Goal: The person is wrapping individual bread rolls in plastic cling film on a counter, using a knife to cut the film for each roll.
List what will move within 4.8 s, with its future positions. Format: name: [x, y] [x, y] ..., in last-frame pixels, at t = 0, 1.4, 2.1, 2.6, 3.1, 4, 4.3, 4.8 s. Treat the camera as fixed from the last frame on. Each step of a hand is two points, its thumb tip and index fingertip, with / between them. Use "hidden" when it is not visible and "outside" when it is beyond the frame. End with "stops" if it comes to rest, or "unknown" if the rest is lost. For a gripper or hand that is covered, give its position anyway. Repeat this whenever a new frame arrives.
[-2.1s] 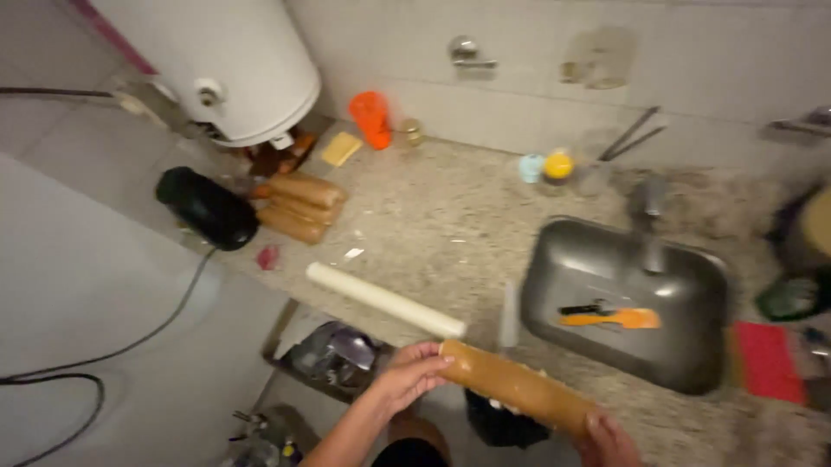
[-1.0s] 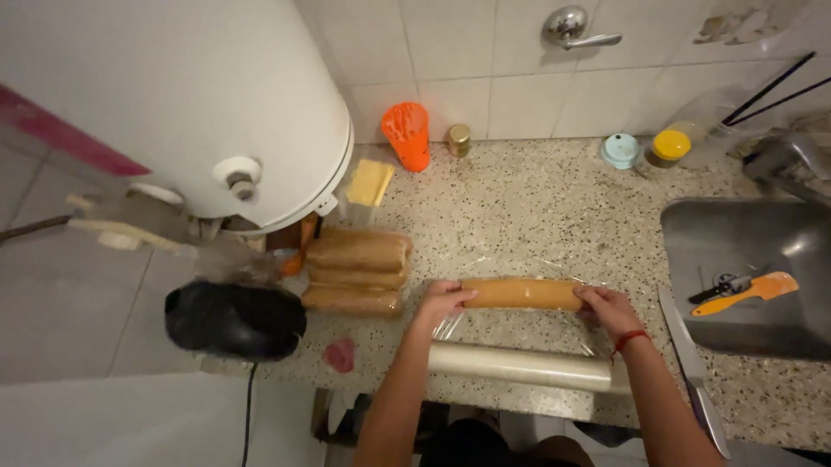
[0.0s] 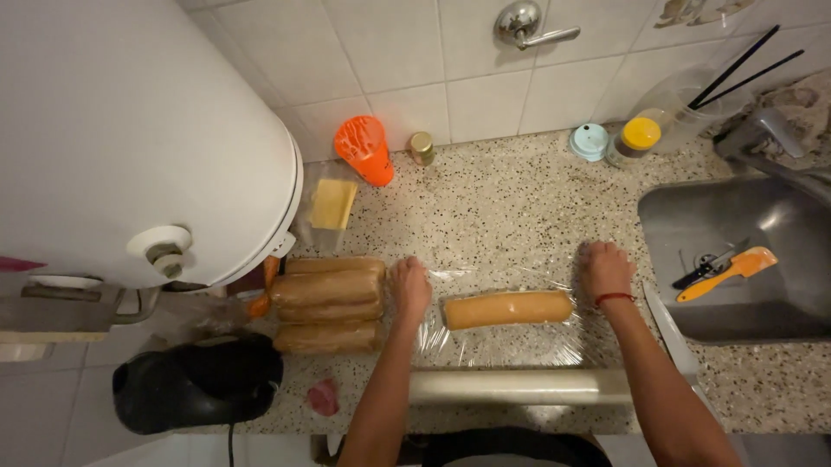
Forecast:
long bread roll: [508, 309] [508, 309] [508, 309] [502, 311] [504, 313] [515, 325] [521, 336] [523, 341]
left hand: [423, 276]/[418, 268] [426, 294]/[429, 296] [431, 309]/[429, 303] [446, 304]/[446, 305] [447, 318]/[447, 322] [499, 342]/[492, 317] [492, 361]/[494, 325] [491, 355]/[503, 330]
right hand: [583, 259]/[593, 256] [595, 302]/[597, 299] [601, 299]/[596, 291] [552, 305]/[546, 297] [554, 306]/[556, 300] [557, 340]/[557, 324] [556, 350]/[554, 316] [557, 355]/[552, 335]

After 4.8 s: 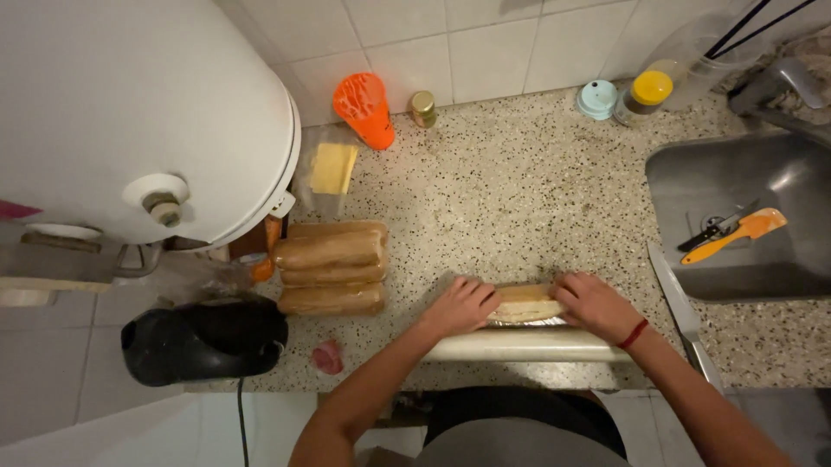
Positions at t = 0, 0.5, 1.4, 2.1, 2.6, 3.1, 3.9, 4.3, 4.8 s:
roll of cling film: [530, 345] [530, 345] [531, 369] [532, 368] [518, 381] [517, 394] stops
large steel kitchen knife: [683, 318] [683, 318] [677, 325] [520, 351] [505, 341] [503, 346] [544, 367] [685, 380] [761, 350]
left hand: [491, 318]/[503, 293] [497, 302]/[519, 292] [501, 384]/[517, 347] [535, 362]/[537, 357] [530, 373]/[532, 369] [503, 379]/[505, 375] [463, 398]/[470, 368] [464, 401]/[468, 371] [491, 410]/[473, 356]
right hand: [556, 317]/[552, 297] [557, 311]/[551, 300] [670, 349]/[692, 348] [520, 343]/[520, 330] [520, 347]/[524, 342] [516, 352]/[518, 343] [583, 377]/[575, 373] [734, 402]/[720, 380] [775, 374]/[786, 382]

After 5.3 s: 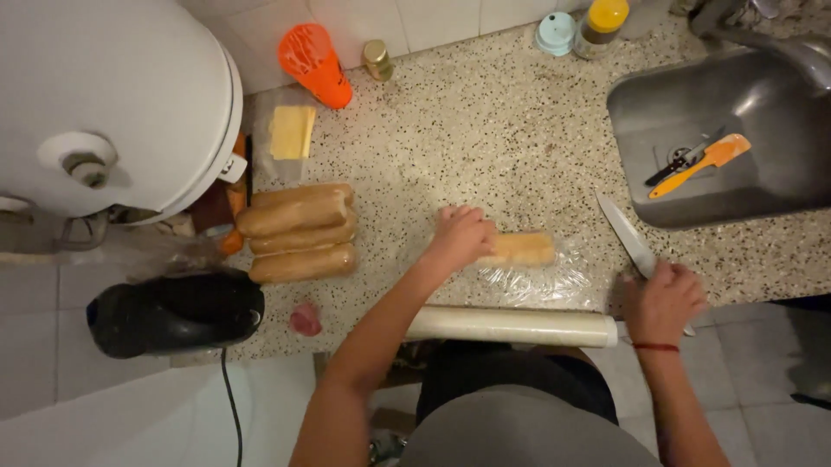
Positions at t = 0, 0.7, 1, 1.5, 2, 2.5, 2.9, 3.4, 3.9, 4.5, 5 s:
long bread roll: [499, 249] [495, 262] [497, 192] [491, 201] [485, 209] [490, 209] [485, 203] [482, 208] [474, 214] [410, 239] [297, 252]
large steel kitchen knife: [643, 259] [628, 248] stops
left hand: [495, 253]/[489, 239] [497, 287]/[499, 259] [500, 221]/[510, 187] [499, 228]/[499, 197] [452, 225]/[432, 200] [420, 191]/[416, 203] [440, 205]/[433, 202] [441, 210]/[421, 202] [470, 233]/[461, 202] [384, 255]/[367, 230] [276, 264]/[246, 244]
right hand: [633, 277]/[653, 263] [498, 339]/[484, 311] [500, 339]/[484, 308] [489, 247]/[494, 208] [524, 234]/[529, 194] [548, 198]/[555, 197] [540, 213]/[545, 205] [524, 201]/[531, 199] [494, 240]/[485, 200] [464, 253]/[454, 215] [346, 262]/[322, 228]

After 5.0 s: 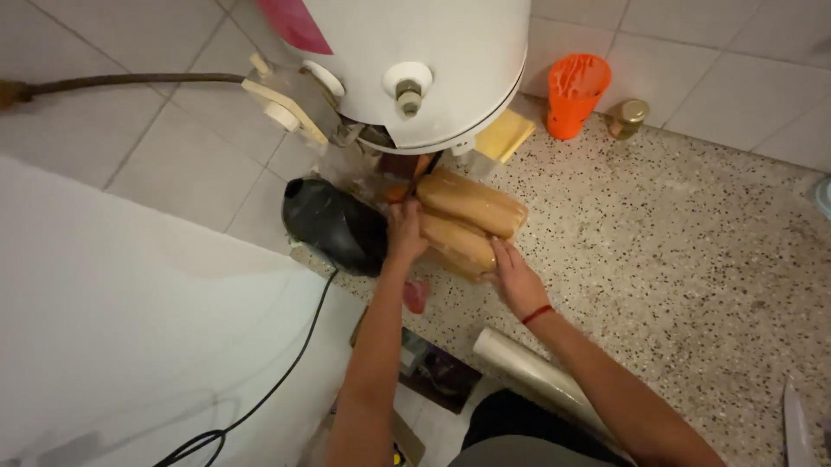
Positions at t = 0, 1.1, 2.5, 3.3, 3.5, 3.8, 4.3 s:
roll of cling film: [558, 393] [578, 420] [579, 421] [614, 356] [622, 320] [627, 309] [639, 319]
left hand: [427, 239]/[416, 208] [490, 351]/[490, 339] [520, 359]/[517, 362] [549, 258]/[551, 263] [561, 230]/[562, 230] [567, 222]/[562, 216] [629, 266]/[652, 268]
right hand: [489, 279]/[491, 238] outside outside [765, 358]/[761, 361] [762, 315]/[762, 314] [762, 307]/[771, 309] [582, 305]/[601, 278]

